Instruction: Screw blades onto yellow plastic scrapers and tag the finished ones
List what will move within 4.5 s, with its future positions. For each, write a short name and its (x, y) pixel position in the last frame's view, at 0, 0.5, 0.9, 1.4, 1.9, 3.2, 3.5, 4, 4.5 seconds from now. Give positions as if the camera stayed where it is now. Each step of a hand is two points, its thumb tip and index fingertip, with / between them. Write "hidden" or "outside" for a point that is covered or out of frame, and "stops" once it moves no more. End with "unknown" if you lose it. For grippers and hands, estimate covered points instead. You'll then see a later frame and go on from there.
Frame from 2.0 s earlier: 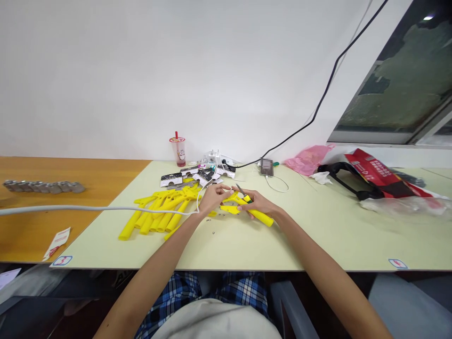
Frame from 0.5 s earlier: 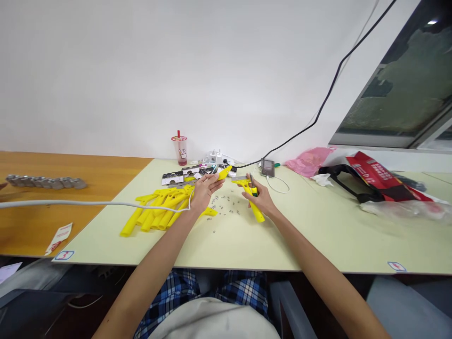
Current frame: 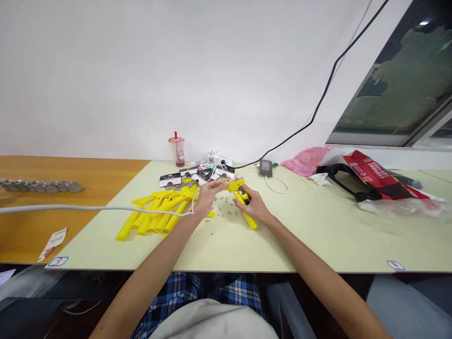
left hand: (229, 182)/(226, 183) (226, 180)/(221, 185) (228, 182)/(223, 186) (231, 187)/(228, 184) (231, 187)/(225, 187) (236, 193)/(233, 186) (236, 191)/(235, 185) (232, 185)/(230, 188) (233, 186)/(231, 188)
right hand: (234, 200)/(233, 188) (232, 198)/(236, 177) (232, 199)/(238, 175) (232, 202)/(246, 172) (232, 203)/(240, 176) (234, 196)/(238, 200) (237, 192)/(236, 194) (239, 190)/(240, 192) (238, 191)/(241, 196)

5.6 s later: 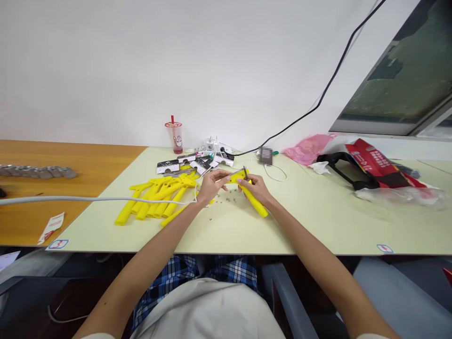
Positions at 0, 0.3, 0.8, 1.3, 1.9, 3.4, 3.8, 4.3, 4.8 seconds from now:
yellow plastic scraper: (251, 195) (250, 195) (260, 184) (256, 187) (252, 195) (250, 194) (249, 195) (247, 199) (247, 201)
green and yellow screwdriver: (249, 181) (249, 180) (264, 170) (256, 174) (248, 181) (246, 180) (244, 182) (241, 184) (240, 187)
small yellow clamp plate: (237, 176) (237, 176) (253, 163) (245, 169) (236, 178) (233, 179) (232, 181) (228, 186) (227, 192)
left hand: (234, 177)/(233, 175) (232, 174)/(232, 173) (223, 200)/(221, 199) (211, 220)/(210, 217) (231, 188)/(228, 189) (206, 207)/(204, 208) (207, 206)/(204, 208) (234, 178)/(228, 179) (238, 185)/(232, 181)
right hand: (235, 180)/(240, 187) (237, 179)/(241, 185) (254, 164)/(257, 171) (245, 169)/(249, 175) (234, 180)/(239, 187) (233, 179)/(239, 185) (231, 181)/(237, 188) (230, 188)/(235, 195) (228, 191)/(235, 199)

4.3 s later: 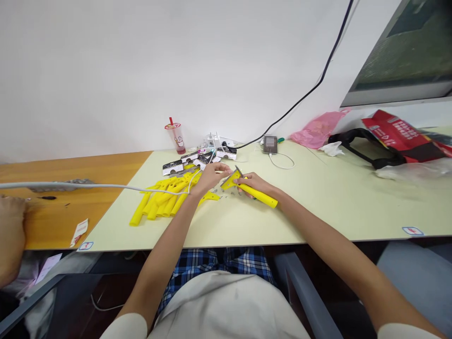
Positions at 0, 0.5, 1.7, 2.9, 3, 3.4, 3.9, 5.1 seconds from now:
yellow plastic scraper: (251, 191) (251, 193) (251, 184) (240, 185) (240, 185) (238, 182) (229, 179) (213, 171)
green and yellow screwdriver: (244, 177) (243, 180) (251, 169) (248, 176) (248, 176) (251, 175) (252, 173) (249, 166)
left hand: (235, 171)/(230, 173) (240, 179)/(234, 175) (232, 180)/(241, 165) (232, 179)/(240, 162) (232, 179)/(240, 162) (243, 185)/(241, 159) (240, 182)/(233, 157) (213, 182)/(212, 145)
right hand: (232, 182)/(238, 189) (231, 186)/(239, 192) (237, 165)/(242, 173) (235, 170)/(233, 172) (235, 170)/(233, 172) (236, 171)/(236, 171) (237, 167)/(234, 165) (244, 164)/(249, 162)

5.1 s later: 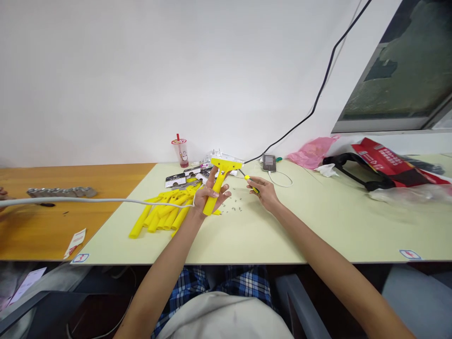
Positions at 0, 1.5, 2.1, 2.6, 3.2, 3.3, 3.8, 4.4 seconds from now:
yellow plastic scraper: (218, 185) (213, 184) (218, 195) (228, 199) stops
green and yellow screwdriver: (250, 182) (238, 195) (258, 177) stops
left hand: (217, 196)/(217, 161) (217, 190)/(208, 166) (223, 196)/(220, 176) (231, 202)/(233, 181) stops
right hand: (245, 180)/(250, 178) (234, 191)/(241, 187) (258, 168)/(264, 172) stops

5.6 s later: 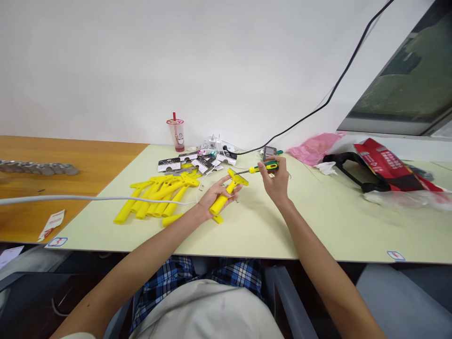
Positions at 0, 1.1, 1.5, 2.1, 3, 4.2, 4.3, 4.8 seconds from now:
green and yellow screwdriver: (259, 169) (242, 161) (246, 161) (243, 161) (245, 160) stops
left hand: (230, 197)/(232, 175) (226, 194)/(224, 172) stops
right hand: (259, 162)/(267, 160) (241, 159)/(250, 142) (244, 158)/(261, 142) (240, 161)/(260, 142) (242, 160)/(260, 142) (242, 160)/(264, 142) stops

